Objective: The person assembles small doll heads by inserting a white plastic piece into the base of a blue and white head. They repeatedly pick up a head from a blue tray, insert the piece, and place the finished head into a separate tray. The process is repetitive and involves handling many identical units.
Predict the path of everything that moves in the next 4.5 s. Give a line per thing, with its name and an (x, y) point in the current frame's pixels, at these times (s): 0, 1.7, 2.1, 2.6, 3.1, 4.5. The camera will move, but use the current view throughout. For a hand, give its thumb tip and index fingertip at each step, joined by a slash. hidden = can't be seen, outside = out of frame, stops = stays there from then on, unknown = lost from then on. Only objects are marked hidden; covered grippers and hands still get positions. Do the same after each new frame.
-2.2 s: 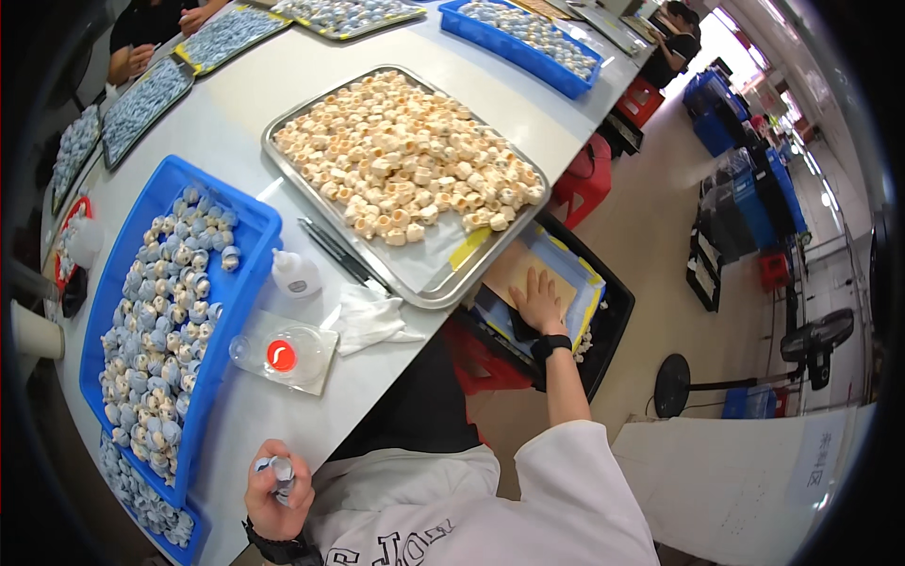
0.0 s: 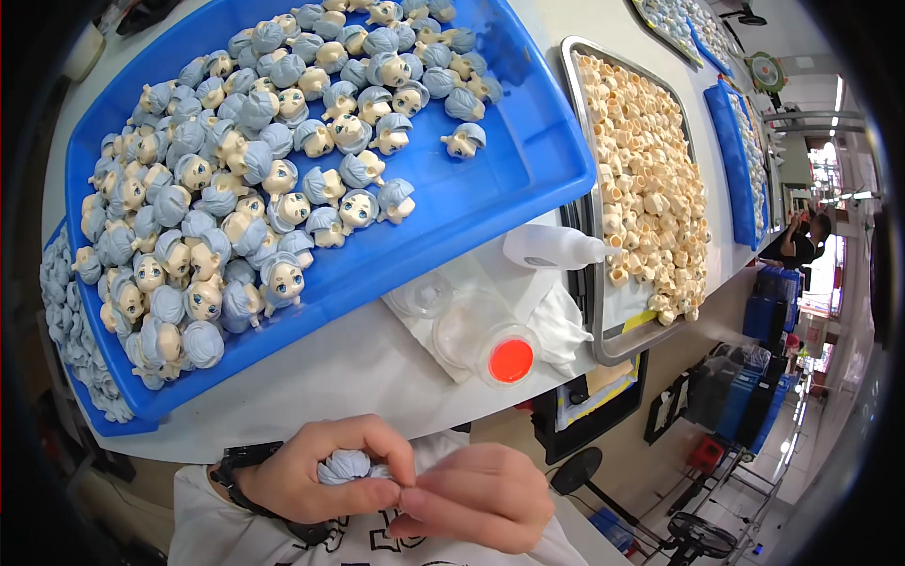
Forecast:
cream doll face piece: hidden (533, 382) (536, 425) (422, 473) (417, 498) hidden
light blue doll hair piece: (379, 474) (358, 440) (380, 449) (400, 465) (397, 482) hidden
light blue doll hair piece: (344, 467) (303, 437) (319, 443) (336, 456) (344, 463) (345, 460)
left hand: (395, 503)/(409, 476) (323, 451)/(371, 406) (370, 479)/(388, 416) (397, 500)/(401, 443) (395, 497)/(404, 466) (355, 455)/(388, 464)
right hand: (384, 509)/(408, 498) (522, 402)/(547, 370) (505, 434)/(545, 413) (414, 483)/(423, 454) (379, 482)/(401, 439) (642, 354)/(669, 340)

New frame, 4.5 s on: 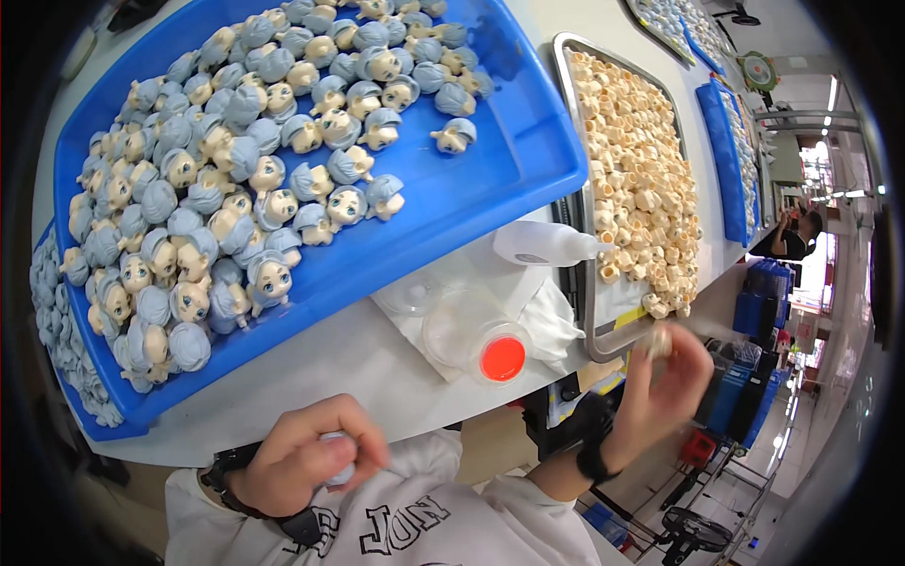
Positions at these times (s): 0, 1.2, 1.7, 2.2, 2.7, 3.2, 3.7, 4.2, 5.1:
cream doll face piece: (658, 342) hidden (523, 378) (520, 368) (521, 371) (533, 387) (421, 507) (393, 476) (431, 499)
light blue doll hair piece: (337, 460) (357, 443) (368, 450) (380, 457) (382, 465) (376, 478) (382, 465) (375, 462) (410, 496)
light blue doll hair piece: hidden hidden hidden hidden (331, 459) (328, 451) (326, 451) (324, 450) (346, 479)
left hand: (346, 455)/(380, 463) (337, 424)/(392, 412) (357, 457)/(395, 460) (355, 452)/(401, 425) (356, 481)/(382, 435) (339, 471)/(377, 458) (362, 483)/(378, 450) (358, 487)/(369, 442) (361, 493)/(414, 485)
right hand: (632, 347)/(658, 333) (521, 434)/(557, 398) (520, 402)/(539, 355) (520, 391)/(530, 341) (521, 396)/(536, 348) (526, 400)/(552, 365) (413, 500)/(428, 478) (382, 484)/(389, 448) (369, 514)/(392, 459)

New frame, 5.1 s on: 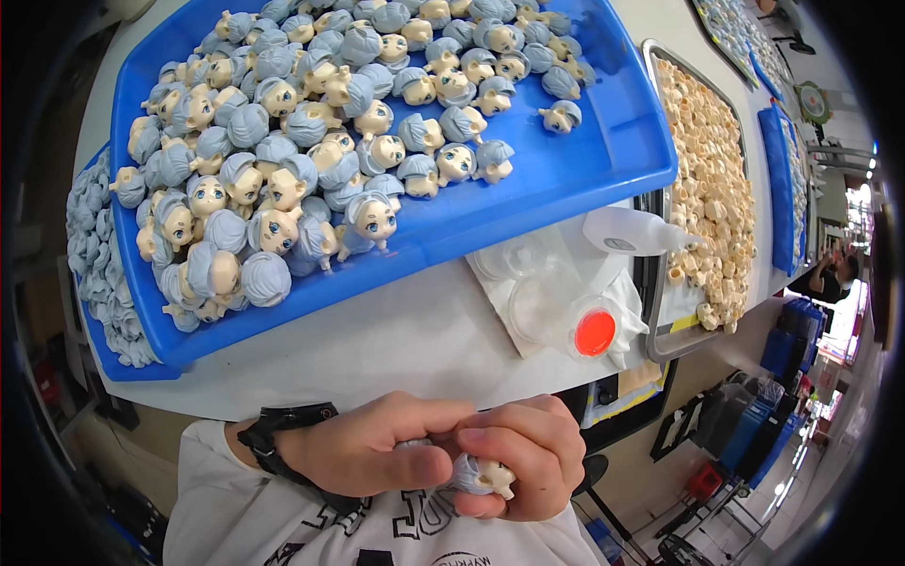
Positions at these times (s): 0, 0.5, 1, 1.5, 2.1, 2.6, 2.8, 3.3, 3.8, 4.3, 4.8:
cream doll face piece: (492, 478) (493, 480) (433, 511) (372, 369) (316, 121) stops
light blue doll hair piece: (468, 474) (473, 479) (411, 502) (349, 358) (302, 146) stops
cream doll face piece: hidden hidden hidden hidden hidden (488, 483) (467, 461) (542, 413) (606, 360) (604, 355) (605, 363)
light blue doll hair piece: (414, 447) (413, 452) (393, 461) (414, 434) (438, 401) (463, 452) (444, 451) (461, 462) (464, 416) stops
light blue doll hair piece: hidden hidden hidden hidden (405, 402) (414, 455) (411, 454) (410, 461) (396, 426) (392, 422) (389, 419)
left hand: (443, 461)/(477, 461) (457, 504)/(478, 463) (438, 524)/(453, 481) (256, 401)/(368, 357) (442, 414)/(475, 400) (478, 479)/(498, 450) (470, 489)/(483, 461) (464, 477)/(496, 444) (450, 433)/(484, 383) (455, 442)/(485, 393) (453, 442)/(475, 391)
right hand: (427, 488)/(470, 429) (440, 527)/(475, 430) (435, 487)/(445, 448) (705, 329)/(716, 312) (700, 337)/(714, 311) (487, 474)/(502, 482) (472, 463)/(464, 471) (521, 470)/(525, 470) (581, 381)/(627, 346) (578, 378)/(623, 343) (578, 387)/(627, 363)

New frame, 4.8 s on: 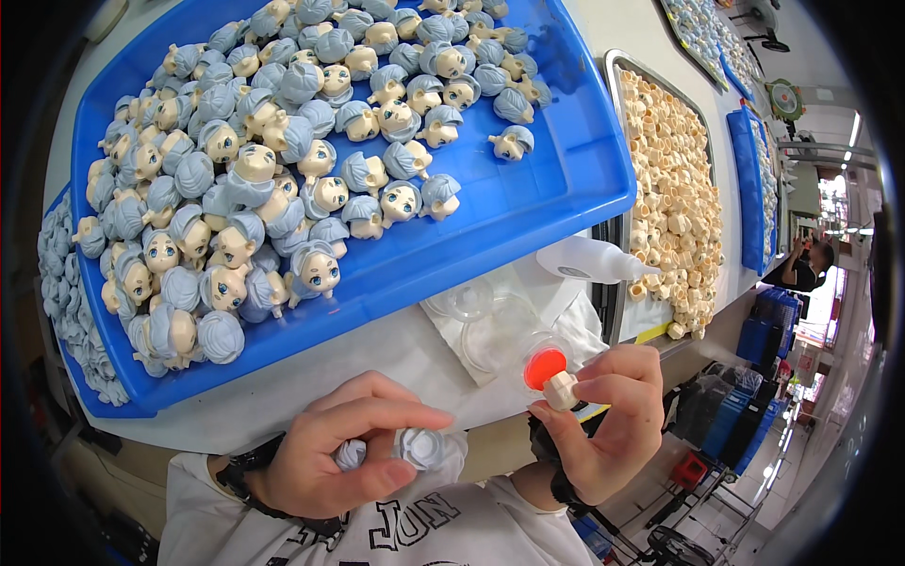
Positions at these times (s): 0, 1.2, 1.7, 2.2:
cream doll face piece: (561, 391) (434, 477) (452, 487) (437, 515)
light blue doll hair piece: (419, 449) (408, 460) (432, 485) (418, 506)
light blue doll hair piece: (351, 454) (348, 450) (360, 461) (366, 485)
left hand: (412, 475)/(432, 423) (407, 473)/(426, 431) (427, 485)/(433, 437) (410, 523)/(408, 487)
right hand: (536, 413)/(583, 391) (416, 473)/(429, 442) (406, 485)/(438, 448) (428, 506)/(453, 472)

